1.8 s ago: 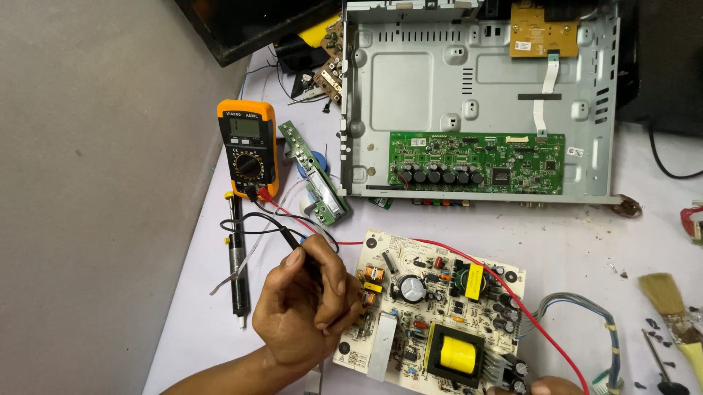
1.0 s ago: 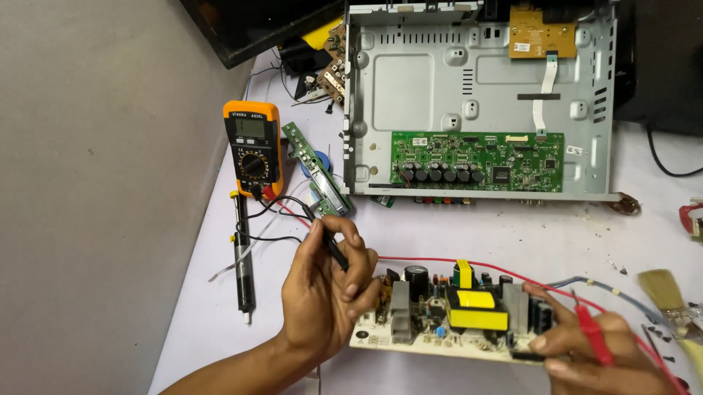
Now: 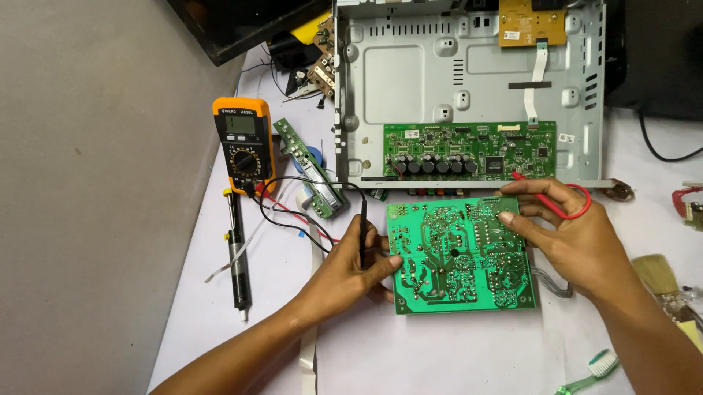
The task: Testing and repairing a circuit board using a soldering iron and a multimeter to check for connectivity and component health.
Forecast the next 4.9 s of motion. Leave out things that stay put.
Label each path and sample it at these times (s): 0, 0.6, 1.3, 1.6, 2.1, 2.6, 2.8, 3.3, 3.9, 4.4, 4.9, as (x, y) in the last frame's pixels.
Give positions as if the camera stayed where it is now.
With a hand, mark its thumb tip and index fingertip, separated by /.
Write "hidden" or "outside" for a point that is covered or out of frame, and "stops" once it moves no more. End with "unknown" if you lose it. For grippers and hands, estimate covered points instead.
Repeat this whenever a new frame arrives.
power supply circuit board: (460, 255) (453, 261) (446, 258) stops
red multimeter probe: (538, 194) (528, 199) (502, 255) (485, 267) (480, 269) stops
black multimeter probe: (364, 233) (364, 226) (372, 243) (383, 251) (388, 251) stops
left hand: (399, 258)/(373, 248) (395, 243)/(367, 248) (383, 247)/(398, 243) (396, 254)/(397, 251) stops
right hand: (502, 219)/(504, 194) (523, 219)/(516, 188) (512, 247)/(502, 248) (479, 266)/(479, 263) (471, 268)/(472, 265) (468, 270)/(470, 269) stops

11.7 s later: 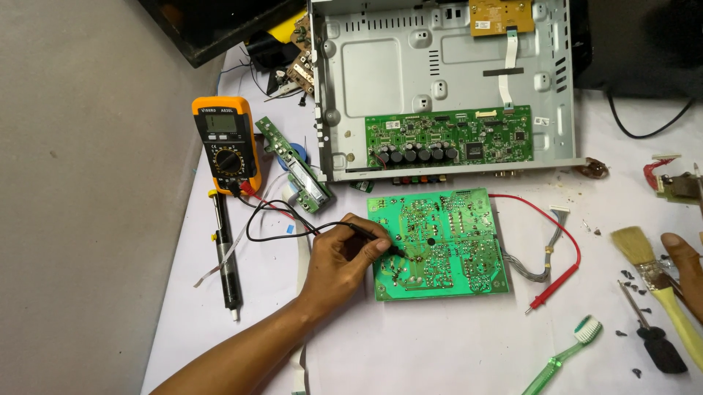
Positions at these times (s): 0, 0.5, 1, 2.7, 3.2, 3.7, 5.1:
red multimeter probe: (552, 289) (552, 289) (552, 289) (552, 289) (552, 289) (552, 289) (647, 267)
black multimeter probe: (378, 239) (378, 240) (380, 240) (379, 242) (379, 241) (380, 238) (340, 225)
left hand: (390, 240)/(388, 242) (390, 240)/(388, 243) (387, 240)/(388, 244) (390, 241)/(388, 244) (390, 239)/(388, 242) (387, 238)/(388, 242) (338, 216)/(357, 226)

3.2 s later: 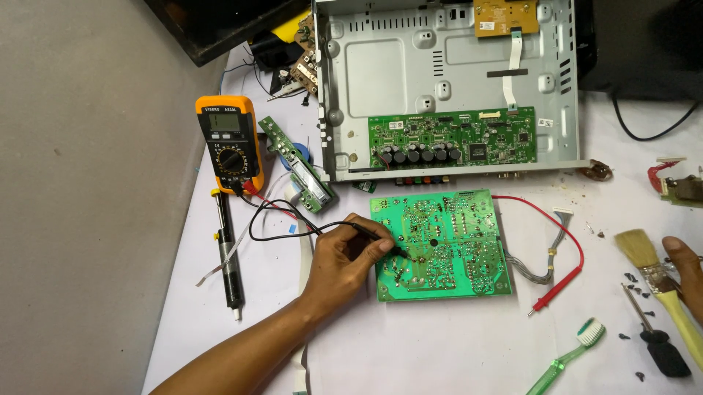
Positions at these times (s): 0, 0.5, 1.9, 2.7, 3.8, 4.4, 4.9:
red multimeter probe: (555, 290) (555, 290) (651, 268) (540, 208) (535, 266) (526, 270) (516, 282)
black multimeter probe: (381, 240) (382, 238) (343, 224) (336, 226) (344, 278) (345, 279) (359, 321)
left hand: (392, 238)/(390, 242) (390, 238)/(391, 242) (341, 215)/(359, 225) (387, 238)/(347, 229) (368, 255)/(361, 270) (362, 255)/(362, 266) (366, 282)/(363, 294)

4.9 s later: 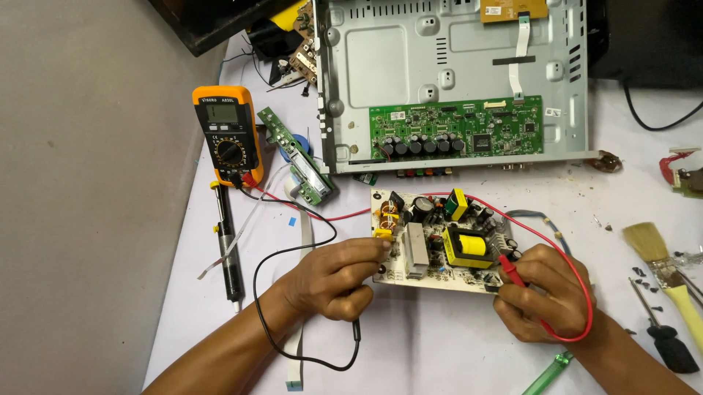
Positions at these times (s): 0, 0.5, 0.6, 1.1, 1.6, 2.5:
power supply circuit board: (442, 241) (443, 241) (442, 240) (438, 232) (436, 230) (465, 270)
red multimeter probe: (518, 283) (533, 289) (534, 288) (559, 282) (557, 274) (576, 216)
black multimeter probe: (356, 321) (363, 356) (363, 357) (360, 354) (358, 348) (348, 227)
left hand: (363, 281)/(361, 293) (362, 325)/(364, 325) (359, 320)/(363, 325) (349, 315)/(357, 319) (346, 311)/(353, 314) (401, 261)/(359, 232)
right hand: (506, 279)/(506, 293) (507, 286)/(515, 295) (505, 287)/(515, 294) (516, 275)/(528, 286) (518, 269)/(526, 279) (525, 229)/(531, 199)

